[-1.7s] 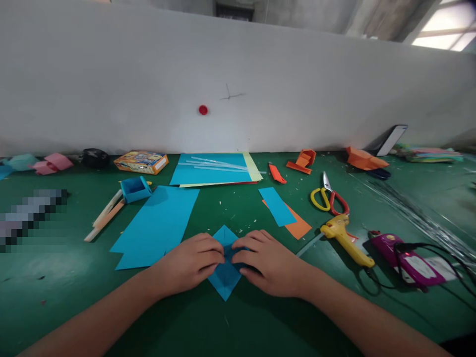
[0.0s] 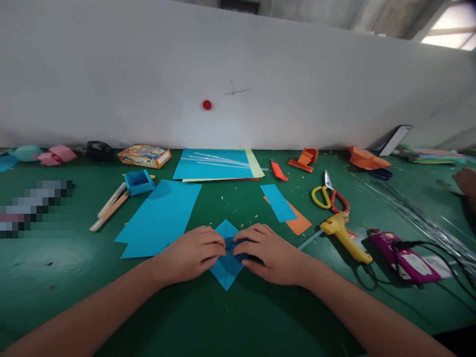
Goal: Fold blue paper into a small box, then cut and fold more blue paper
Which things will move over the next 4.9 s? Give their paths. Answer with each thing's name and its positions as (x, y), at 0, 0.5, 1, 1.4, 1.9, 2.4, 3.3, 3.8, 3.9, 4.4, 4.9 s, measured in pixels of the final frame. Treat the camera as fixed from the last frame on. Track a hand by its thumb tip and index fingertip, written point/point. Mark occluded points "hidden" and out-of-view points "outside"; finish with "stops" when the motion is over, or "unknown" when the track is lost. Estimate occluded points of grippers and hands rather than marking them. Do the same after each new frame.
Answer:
folded blue paper square: (227, 254) (227, 254) (227, 253) (233, 237) (236, 223) (235, 223) (231, 227) stops
left hand: (219, 254)/(225, 258) (219, 255)/(225, 258) (217, 246)/(225, 251) (214, 237)/(223, 241) (218, 239)/(223, 232) (217, 238)/(222, 236) (218, 241)/(223, 242) stops
right hand: (244, 262)/(234, 257) (244, 261)/(234, 258) (244, 262)/(234, 257) (250, 246)/(240, 242) (251, 241)/(240, 230) (250, 243)/(237, 231) (248, 246)/(235, 235) stops

